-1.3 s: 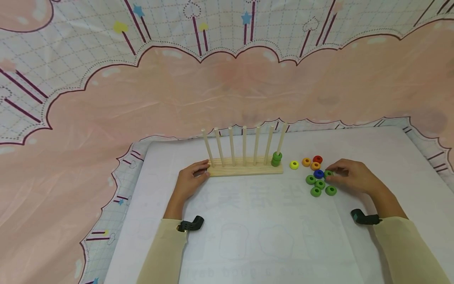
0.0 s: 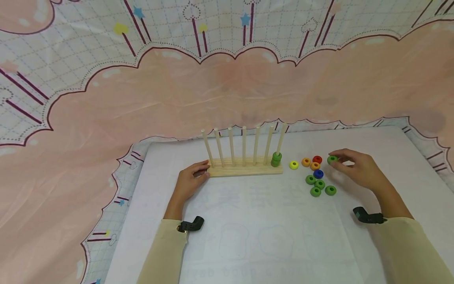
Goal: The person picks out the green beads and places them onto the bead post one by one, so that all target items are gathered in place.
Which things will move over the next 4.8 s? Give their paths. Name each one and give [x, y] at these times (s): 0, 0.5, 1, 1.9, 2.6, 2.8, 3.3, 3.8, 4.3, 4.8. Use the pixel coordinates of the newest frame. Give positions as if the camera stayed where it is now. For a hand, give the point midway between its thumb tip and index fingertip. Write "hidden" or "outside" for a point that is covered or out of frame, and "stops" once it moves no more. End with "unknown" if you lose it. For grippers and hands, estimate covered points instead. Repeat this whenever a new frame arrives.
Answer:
green bead: [332, 160] [326, 149] [319, 137] [295, 121] [284, 125] [284, 126] [284, 126] [284, 126] [278, 153] [278, 153]
right hand: [325, 160] [319, 149] [314, 135] [290, 119] [279, 124] [279, 125] [279, 125] [279, 124] [287, 125] [305, 139]

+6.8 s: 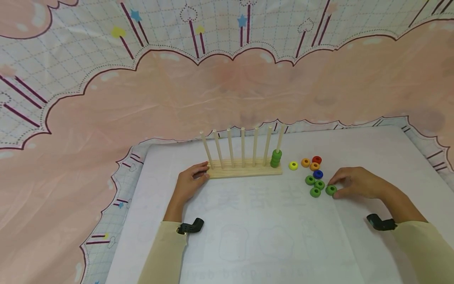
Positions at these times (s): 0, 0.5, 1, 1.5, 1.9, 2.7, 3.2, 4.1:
green bead: [331, 189] [328, 177] [316, 160] [302, 145] [292, 136] [285, 122] [283, 126] [283, 127]
right hand: [324, 192] [322, 179] [310, 162] [297, 147] [287, 137] [279, 123] [277, 127] [277, 127]

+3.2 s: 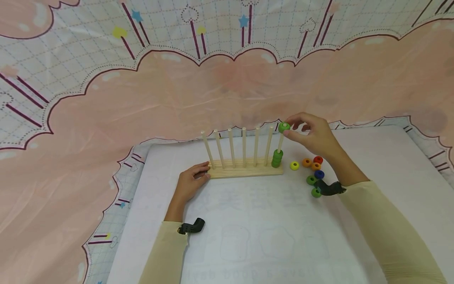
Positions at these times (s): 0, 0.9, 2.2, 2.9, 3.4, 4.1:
green bead: [284, 127] [284, 128] [279, 150] stops
right hand: [278, 127] [278, 128] [287, 138] [302, 159] [306, 170] [305, 182]

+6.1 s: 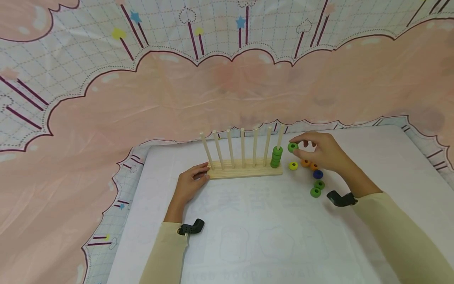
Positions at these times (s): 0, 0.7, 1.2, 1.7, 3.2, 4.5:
green bead: [293, 148] [287, 124] [282, 122] [282, 128] [278, 146] [278, 146]
right hand: [287, 148] [281, 124] [276, 122] [276, 127] [303, 157] [314, 187]

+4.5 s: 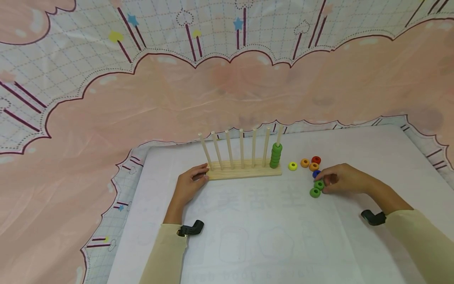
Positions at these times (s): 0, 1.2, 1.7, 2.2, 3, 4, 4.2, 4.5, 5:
green bead: [319, 185] [311, 166] [304, 147] [296, 131] [282, 122] [281, 128] [281, 127] [278, 142] [278, 142]
right hand: [313, 188] [305, 169] [298, 149] [290, 131] [276, 124] [275, 129] [275, 129] [278, 129] [291, 147]

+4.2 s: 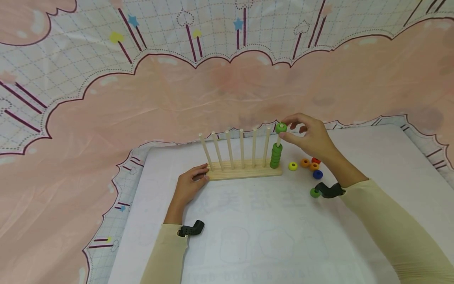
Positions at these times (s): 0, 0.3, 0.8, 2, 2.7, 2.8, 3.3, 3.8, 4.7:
green bead: [281, 127] [278, 142] stops
green bead: [315, 192] [315, 192] [315, 192] [315, 191] [314, 183] [311, 178] [299, 142] [285, 122] [282, 126]
right hand: [275, 128] [278, 129] [291, 147] [310, 194] [308, 185] [306, 180] [293, 143] [278, 122] [274, 126]

